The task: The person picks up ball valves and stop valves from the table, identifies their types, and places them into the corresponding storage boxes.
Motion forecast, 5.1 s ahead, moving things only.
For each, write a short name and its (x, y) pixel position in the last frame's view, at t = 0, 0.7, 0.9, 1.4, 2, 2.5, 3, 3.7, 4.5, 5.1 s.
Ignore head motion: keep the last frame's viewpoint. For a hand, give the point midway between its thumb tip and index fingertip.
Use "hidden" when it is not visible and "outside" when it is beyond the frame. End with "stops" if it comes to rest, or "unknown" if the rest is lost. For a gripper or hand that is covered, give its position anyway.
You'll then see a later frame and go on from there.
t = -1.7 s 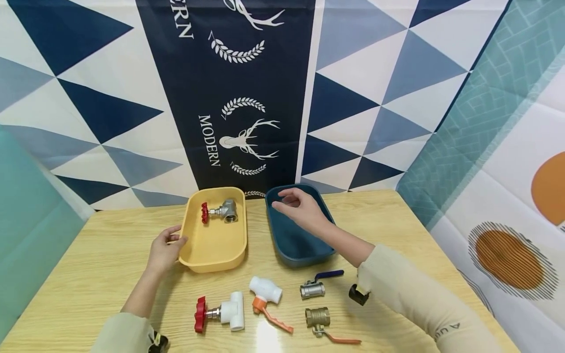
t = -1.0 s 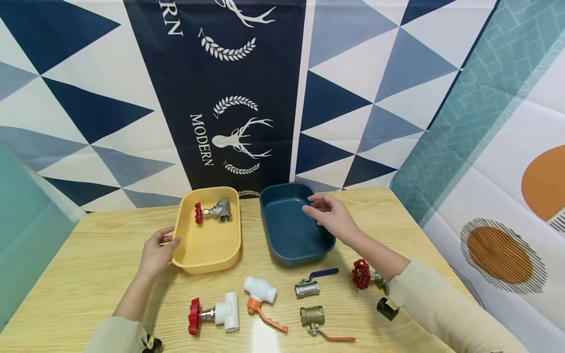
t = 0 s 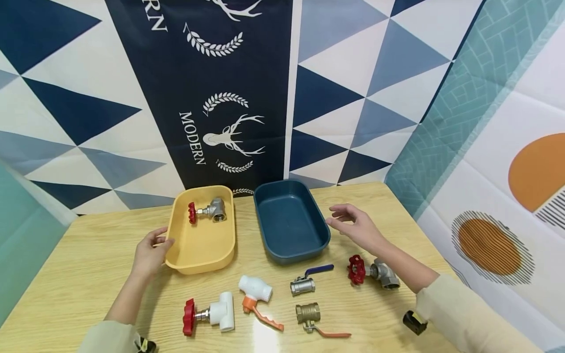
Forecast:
metal stop valve with red handwheel: (373, 272) (373, 272) (373, 272) (373, 272) (371, 269) (370, 271) (369, 270) (362, 256) (347, 244) (333, 236)
right hand: (339, 214) (366, 231) (370, 237) (379, 261) (381, 276) (381, 278) (380, 277) (372, 263) (357, 251) (344, 243)

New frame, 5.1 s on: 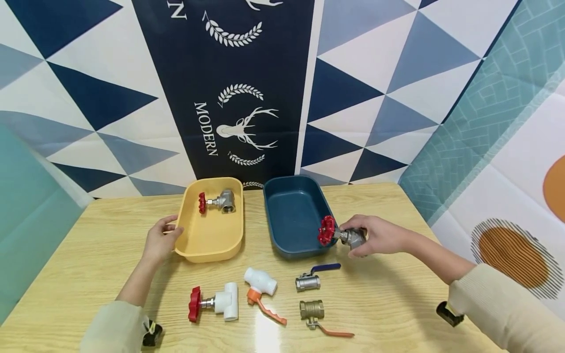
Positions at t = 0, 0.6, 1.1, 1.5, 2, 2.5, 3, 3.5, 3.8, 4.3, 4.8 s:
metal stop valve with red handwheel: (343, 235) (329, 231) (321, 229) (317, 226) (311, 225) (307, 223) (303, 225) (296, 222) (293, 222) (287, 221) (283, 221)
right hand: (353, 243) (339, 238) (332, 236) (327, 234) (322, 232) (317, 230) (314, 231) (306, 229) (303, 228) (299, 227) (293, 227)

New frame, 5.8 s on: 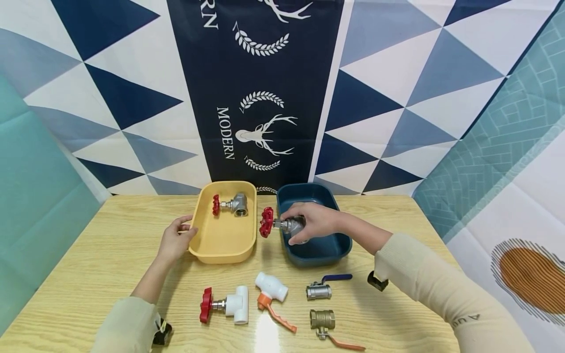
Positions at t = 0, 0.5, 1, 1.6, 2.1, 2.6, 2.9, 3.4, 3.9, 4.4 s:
metal stop valve with red handwheel: (282, 225) (275, 224) (264, 224) (253, 224) (245, 222) (240, 221) (237, 222) (235, 218) (233, 220) (228, 219)
right hand: (294, 231) (286, 230) (275, 229) (265, 229) (257, 228) (252, 228) (249, 228) (246, 225) (244, 226) (239, 225)

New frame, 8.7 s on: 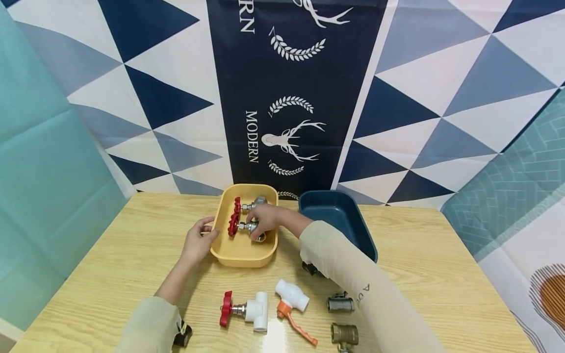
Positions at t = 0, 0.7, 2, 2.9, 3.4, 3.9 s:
right hand: (259, 230) (262, 232) (263, 224) (263, 221) (272, 226) (278, 232)

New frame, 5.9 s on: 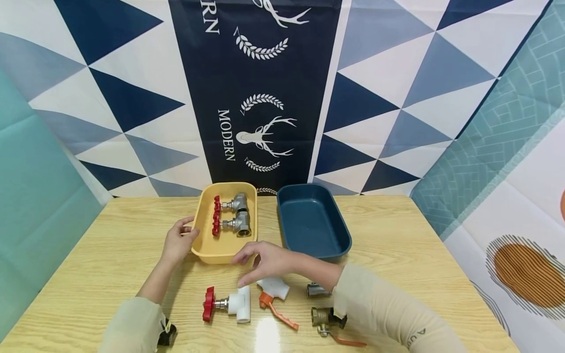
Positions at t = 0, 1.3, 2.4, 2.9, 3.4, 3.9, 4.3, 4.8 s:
white plastic stop valve with red handwheel: (228, 304) (228, 304) (227, 304) (227, 304) (226, 307) (224, 299) (226, 294) (226, 292)
right hand: (244, 274) (235, 296) (232, 311) (233, 313) (233, 313) (231, 307) (233, 302) (234, 299)

